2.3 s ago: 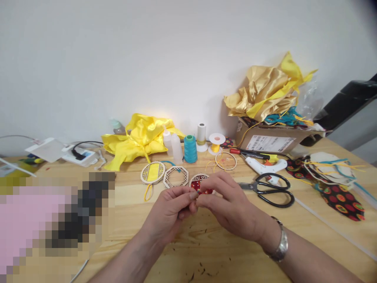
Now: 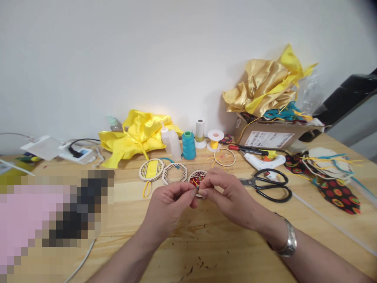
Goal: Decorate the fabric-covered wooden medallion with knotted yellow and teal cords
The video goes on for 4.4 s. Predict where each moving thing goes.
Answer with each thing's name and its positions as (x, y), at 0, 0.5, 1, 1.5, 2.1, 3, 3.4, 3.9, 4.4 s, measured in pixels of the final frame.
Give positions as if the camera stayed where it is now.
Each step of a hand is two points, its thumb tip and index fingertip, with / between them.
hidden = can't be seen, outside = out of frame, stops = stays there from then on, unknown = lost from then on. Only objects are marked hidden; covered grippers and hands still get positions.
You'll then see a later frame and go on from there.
left hand: (197, 192)/(200, 201) (195, 191)/(200, 198) (196, 191)/(198, 199) (195, 191)/(198, 198) (194, 187)/(195, 191) (193, 193)/(197, 193) (192, 192)/(198, 193) (195, 188)/(197, 193) (195, 190)/(196, 195)
right hand: (201, 190)/(202, 199) (203, 197)/(205, 203) (206, 197)/(209, 204) (206, 197)/(211, 204) (201, 189)/(201, 197) (201, 190)/(199, 197) (198, 193)/(199, 200) (199, 192)/(200, 200) (201, 201)/(200, 208)

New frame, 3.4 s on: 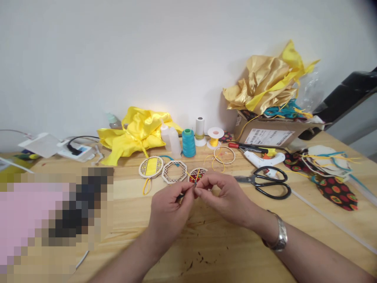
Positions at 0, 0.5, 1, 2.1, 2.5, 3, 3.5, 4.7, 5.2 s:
left hand: (192, 189)/(198, 190) (194, 185)/(197, 190) (195, 187)/(195, 192) (196, 187)/(198, 193) (196, 187)/(197, 192) (194, 184)/(197, 191) (194, 187)/(198, 188) (192, 182)/(194, 189) (192, 181)/(192, 186)
right hand: (198, 189)/(199, 197) (199, 188)/(199, 197) (201, 197)/(199, 204) (204, 196)/(205, 205) (200, 191)/(199, 199) (199, 194)/(196, 190) (198, 191)/(194, 193) (199, 193)/(193, 199) (203, 175)/(208, 191)

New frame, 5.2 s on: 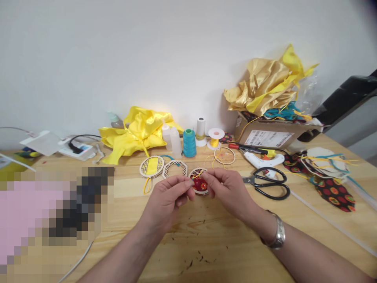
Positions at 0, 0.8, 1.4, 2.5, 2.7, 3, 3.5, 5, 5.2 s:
left hand: (193, 181)/(193, 185) (194, 181)/(195, 187) (195, 182)/(196, 186) (193, 186)/(197, 187) (195, 188)/(200, 188) (194, 187)/(196, 189) (193, 180)/(192, 187) stops
right hand: (204, 175)/(208, 191) (198, 186)/(199, 194) (198, 189)/(200, 199) (196, 193)/(197, 195) (200, 190)/(199, 196) (203, 184)/(201, 190) (205, 177)/(203, 180) (196, 187)/(198, 191) (196, 187)/(197, 192)

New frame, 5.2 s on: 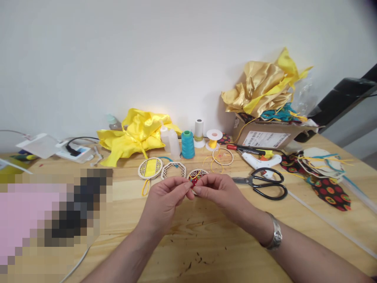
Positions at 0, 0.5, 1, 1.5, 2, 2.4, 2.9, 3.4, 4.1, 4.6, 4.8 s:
right hand: (194, 188)/(195, 194) (197, 192)/(198, 195) (197, 186)/(200, 189) (200, 180)/(204, 182) (199, 183)/(202, 187) (201, 190)/(200, 194) (200, 194)/(200, 198) (203, 182)/(204, 184) (201, 180)/(204, 184) (201, 190)/(200, 195) (201, 191)/(199, 195)

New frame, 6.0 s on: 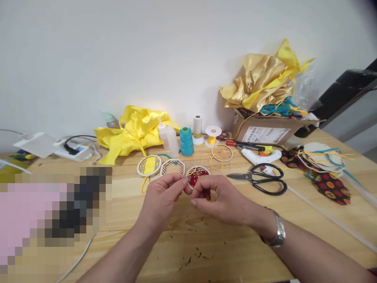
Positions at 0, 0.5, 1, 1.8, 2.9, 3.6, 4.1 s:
left hand: (189, 177)/(190, 184) (191, 183)/(192, 189) (194, 183)/(195, 191) (194, 188)/(195, 194) stops
right hand: (196, 201)/(199, 207) (201, 193)/(200, 198) (205, 191)/(202, 194) stops

